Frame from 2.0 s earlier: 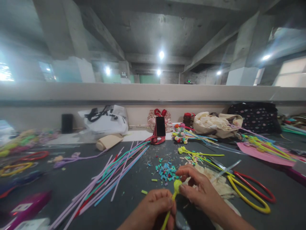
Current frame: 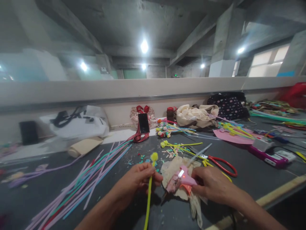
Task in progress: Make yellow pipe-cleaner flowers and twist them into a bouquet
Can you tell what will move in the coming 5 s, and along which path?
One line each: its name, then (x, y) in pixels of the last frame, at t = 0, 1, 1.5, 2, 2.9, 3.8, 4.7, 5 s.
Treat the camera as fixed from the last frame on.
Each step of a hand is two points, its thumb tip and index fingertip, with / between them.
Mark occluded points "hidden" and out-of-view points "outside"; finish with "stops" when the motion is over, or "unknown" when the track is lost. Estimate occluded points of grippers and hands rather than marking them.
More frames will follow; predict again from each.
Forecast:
yellow pipe-cleaner flower: (150, 187) (165, 186) (159, 177) (159, 178) (154, 179) stops
pink hot glue gun: (184, 180) (202, 148) (205, 144) (203, 147) (194, 156) (191, 160) (188, 162) (189, 161)
left hand: (157, 170)/(157, 179) (172, 174)/(168, 180) (163, 165)/(163, 170) (163, 165)/(163, 169) (158, 168)/(158, 173) stops
right hand: (194, 186)/(197, 188) (205, 159)/(205, 157) (201, 154)/(200, 155) (202, 152)/(196, 153) (192, 167)/(189, 177) (190, 170)/(192, 182) (188, 173)/(191, 185) (189, 172)/(190, 183)

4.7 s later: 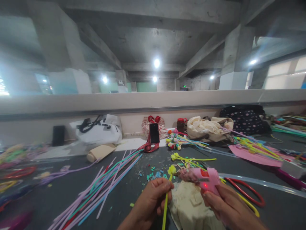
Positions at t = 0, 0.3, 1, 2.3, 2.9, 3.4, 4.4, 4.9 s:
yellow pipe-cleaner flower: (167, 193) (167, 193) (160, 192) (116, 218) (146, 209) (173, 199) (171, 199) (169, 211)
pink hot glue gun: (205, 179) (205, 179) (208, 178) (199, 208) stops
tiny pale pipe-cleaner snippet: hidden hidden hidden hidden (159, 201) (177, 186) (177, 195) hidden
left hand: (173, 183)/(173, 189) (173, 182)/(173, 189) (167, 178)/(166, 185) (127, 178)/(129, 183) (153, 191)/(154, 198) (176, 187)/(175, 200) (175, 194)/(175, 203) (177, 199)/(178, 210)
right hand: (204, 192)/(208, 207) (205, 191)/(206, 205) (208, 188)/(215, 206) (139, 216)/(138, 223) (159, 201)/(163, 202) (177, 188)/(179, 184) (178, 195)/(181, 201) (194, 179)/(197, 185)

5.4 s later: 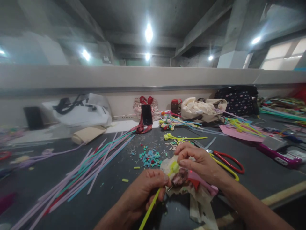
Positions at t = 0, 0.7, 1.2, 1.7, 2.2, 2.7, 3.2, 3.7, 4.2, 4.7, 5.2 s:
yellow pipe-cleaner flower: (159, 190) (161, 192) (162, 190) (162, 185) (167, 175) (169, 176) (169, 176) (156, 174) (154, 180) (159, 186) (159, 185)
pink hot glue gun: (192, 179) (192, 179) (192, 179) (192, 179) (192, 179) (192, 179) (192, 179) (192, 179) (192, 179) (191, 174) (203, 151)
left hand: (169, 178)/(170, 187) (172, 181)/(171, 190) (172, 181)/(172, 189) (169, 176)/(170, 185) (171, 179)/(169, 186) (173, 184)/(169, 186) (174, 183)/(169, 187) (163, 168)/(156, 175) (163, 168)/(158, 177) (171, 168)/(170, 176) (171, 168)/(170, 176)
right hand: (180, 161)/(183, 168) (180, 168)/(183, 174) (179, 167)/(181, 174) (182, 162)/(177, 165) (185, 160)/(180, 159) (181, 169)/(176, 160) (181, 170)/(179, 163) (179, 163)/(176, 165) (193, 155)/(189, 158) (204, 185)/(206, 183) (212, 161)/(213, 163)

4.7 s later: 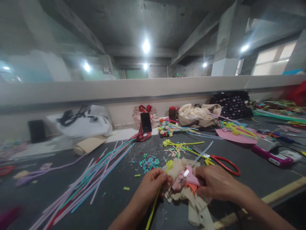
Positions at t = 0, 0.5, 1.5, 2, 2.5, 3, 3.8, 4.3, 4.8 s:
yellow pipe-cleaner flower: (158, 192) (158, 190) (154, 177) (154, 177) (157, 176) stops
pink hot glue gun: (189, 179) (199, 155) (193, 157) (190, 158) (188, 159) (188, 159) (187, 161) (186, 163) (185, 164)
left hand: (169, 173)/(168, 181) (170, 174)/(169, 182) (157, 165)/(156, 169) (159, 167)/(155, 174) (160, 168)/(157, 177) stops
right hand: (201, 188)/(203, 186) (207, 164)/(208, 166) (192, 161)/(187, 167) (188, 164)/(185, 177) (187, 167)/(185, 180) (186, 167)/(188, 182) (187, 169)/(189, 183) (187, 170)/(188, 183) (185, 175)/(186, 178)

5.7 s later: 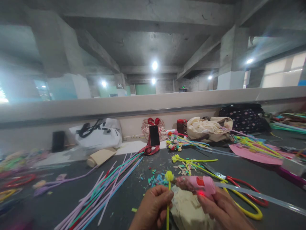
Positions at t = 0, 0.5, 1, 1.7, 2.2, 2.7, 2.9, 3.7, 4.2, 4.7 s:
yellow pipe-cleaner flower: (169, 195) (169, 195) (168, 195) (105, 224) (112, 227) (121, 217) (127, 213) (179, 195) (175, 200) (177, 203)
pink hot glue gun: (200, 187) (201, 187) (206, 179) (205, 196) (193, 194) (195, 190) stops
short yellow pipe-cleaner piece: (134, 210) (134, 210) (134, 210) (134, 210) (134, 210) (148, 205) (154, 202) (182, 190) (180, 193) (183, 197)
left hand: (173, 190)/(169, 197) (173, 191)/(169, 198) (171, 189)/(167, 196) (126, 178)/(123, 182) (129, 184)/(127, 190) (131, 188)/(131, 193) (135, 193)/(134, 199) (182, 187)/(180, 197) (178, 190)/(175, 200) (183, 197)/(179, 208)
right hand: (200, 198)/(200, 201) (199, 201)/(198, 198) (204, 185)/(204, 202) (201, 198)/(214, 206) (182, 199)/(185, 204) (142, 206)/(138, 206) (152, 206)/(152, 212) (183, 189)/(185, 191) (179, 193)/(181, 196) (182, 195)/(184, 203)

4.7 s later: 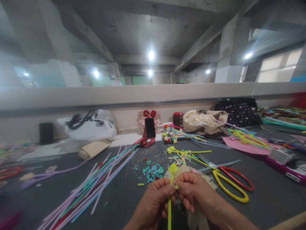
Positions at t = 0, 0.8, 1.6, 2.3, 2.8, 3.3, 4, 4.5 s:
yellow pipe-cleaner flower: (170, 192) (169, 196) (172, 199) (182, 205) (184, 208) (184, 209) (179, 200) (177, 192)
short yellow pipe-cleaner piece: (176, 187) (177, 188) (180, 188) (193, 196) hidden hidden hidden hidden
left hand: (176, 186)/(173, 196) (176, 187)/(171, 197) (180, 192)/(175, 200) (183, 210)/(180, 217) (183, 214)/(182, 221) (184, 215)/(183, 221) (182, 204)/(179, 211) (179, 191)/(179, 204)
right hand: (175, 184)/(177, 192) (182, 186)/(178, 188) (186, 187)/(186, 194) (194, 192)/(195, 197) (194, 197)/(198, 205) (192, 196)/(196, 206) (201, 171)/(194, 170) (193, 190)/(184, 163)

